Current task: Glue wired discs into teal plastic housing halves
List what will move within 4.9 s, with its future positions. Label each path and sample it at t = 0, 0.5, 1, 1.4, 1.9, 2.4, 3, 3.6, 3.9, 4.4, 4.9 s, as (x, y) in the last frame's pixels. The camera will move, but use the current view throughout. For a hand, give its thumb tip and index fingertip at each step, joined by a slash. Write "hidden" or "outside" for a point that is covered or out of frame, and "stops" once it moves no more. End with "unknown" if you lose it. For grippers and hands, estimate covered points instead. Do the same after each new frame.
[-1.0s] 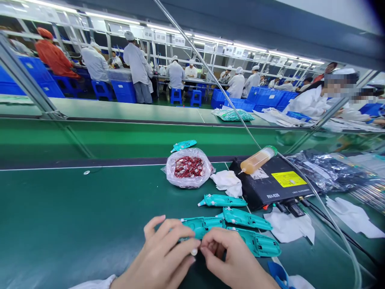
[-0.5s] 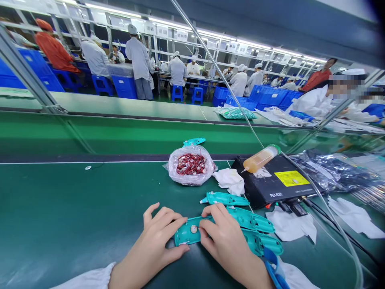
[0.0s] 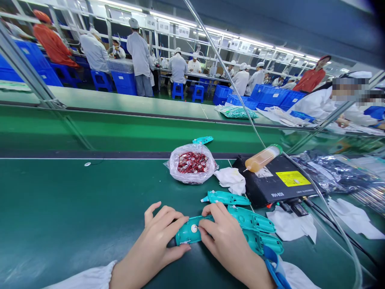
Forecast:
teal plastic housing half: (197, 229) (197, 227) (197, 228) (197, 228) (196, 228) (198, 229) (162, 130) (177, 134) stops
small wired disc: hidden hidden hidden hidden hidden hidden hidden hidden hidden (211, 196) (217, 242)
left hand: (185, 236)/(191, 224) (187, 234)/(190, 225) (187, 233)/(190, 223) (187, 234)/(190, 224) (188, 233)/(190, 223) (189, 233)/(191, 225) (165, 132)/(161, 125) (191, 162)/(190, 156) (189, 157)/(185, 153) (209, 193)/(205, 202) (210, 233)/(213, 233)
right hand: (204, 224)/(202, 233) (203, 234)/(194, 234) (206, 233)/(197, 232) (206, 234)/(195, 232) (204, 236)/(193, 234) (203, 236)/(194, 235) (246, 219)/(237, 214) (247, 225)/(243, 228) (248, 225)/(244, 231) (246, 218)/(238, 204) (231, 243)/(231, 251)

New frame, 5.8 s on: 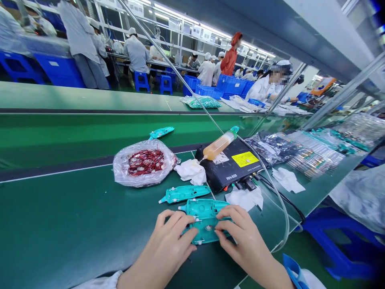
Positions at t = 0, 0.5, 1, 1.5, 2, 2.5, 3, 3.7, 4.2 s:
teal plastic housing half: (208, 231) (207, 233) (207, 232) (207, 232) (206, 231) (205, 231) (204, 235) (153, 130) (153, 130)
small wired disc: (208, 228) (208, 231) (208, 231) (208, 231) (207, 231) (207, 231) (199, 237) hidden hidden
small wired disc: hidden hidden hidden hidden hidden hidden hidden (173, 237) (172, 247)
left hand: (193, 238)/(198, 238) (194, 235)/(199, 242) (194, 233)/(201, 240) (193, 233)/(200, 241) (193, 234)/(199, 243) (192, 236)/(199, 243) (185, 233)/(192, 240) (159, 160)/(160, 164) (167, 246)/(172, 249)
right hand: (220, 226)/(217, 233) (218, 227)/(216, 235) (216, 227)/(216, 235) (217, 230)/(211, 230) (217, 233)/(209, 236) (218, 233)/(209, 235) (247, 219)/(235, 216) (251, 221)/(241, 222) (210, 243)/(200, 240)

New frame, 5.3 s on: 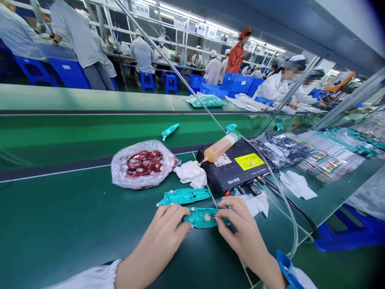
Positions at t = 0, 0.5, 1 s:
teal plastic housing half: (206, 218) (203, 229) (203, 230)
small wired disc: (207, 217) (203, 224) (203, 229)
left hand: (190, 222)/(189, 230) (185, 237)/(187, 247) (185, 237)/(188, 247)
right hand: (220, 215)/(217, 220) (216, 221)/(212, 226) (216, 225)/(212, 230)

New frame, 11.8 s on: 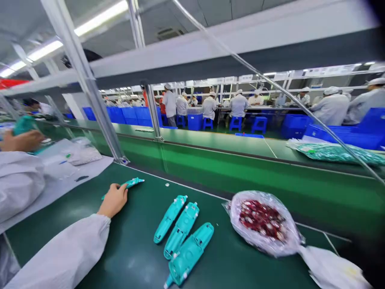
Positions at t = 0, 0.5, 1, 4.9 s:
teal plastic housing half: hidden outside outside (313, 183)

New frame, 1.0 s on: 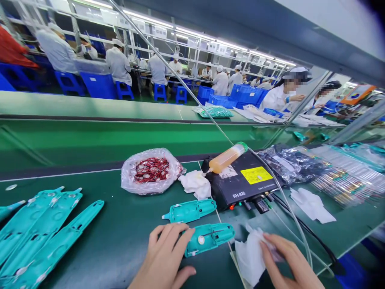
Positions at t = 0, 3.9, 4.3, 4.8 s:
teal plastic housing half: (206, 238) (166, 134) stops
teal plastic housing half: (191, 211) (191, 211) (191, 211) (190, 230)
small wired disc: hidden (193, 239) (192, 224) (189, 227)
white tissue: (254, 253) (272, 224) stops
right hand: (265, 247)/(263, 234) (202, 238)/(196, 242) (205, 225)/(199, 230) (201, 225)/(196, 230)

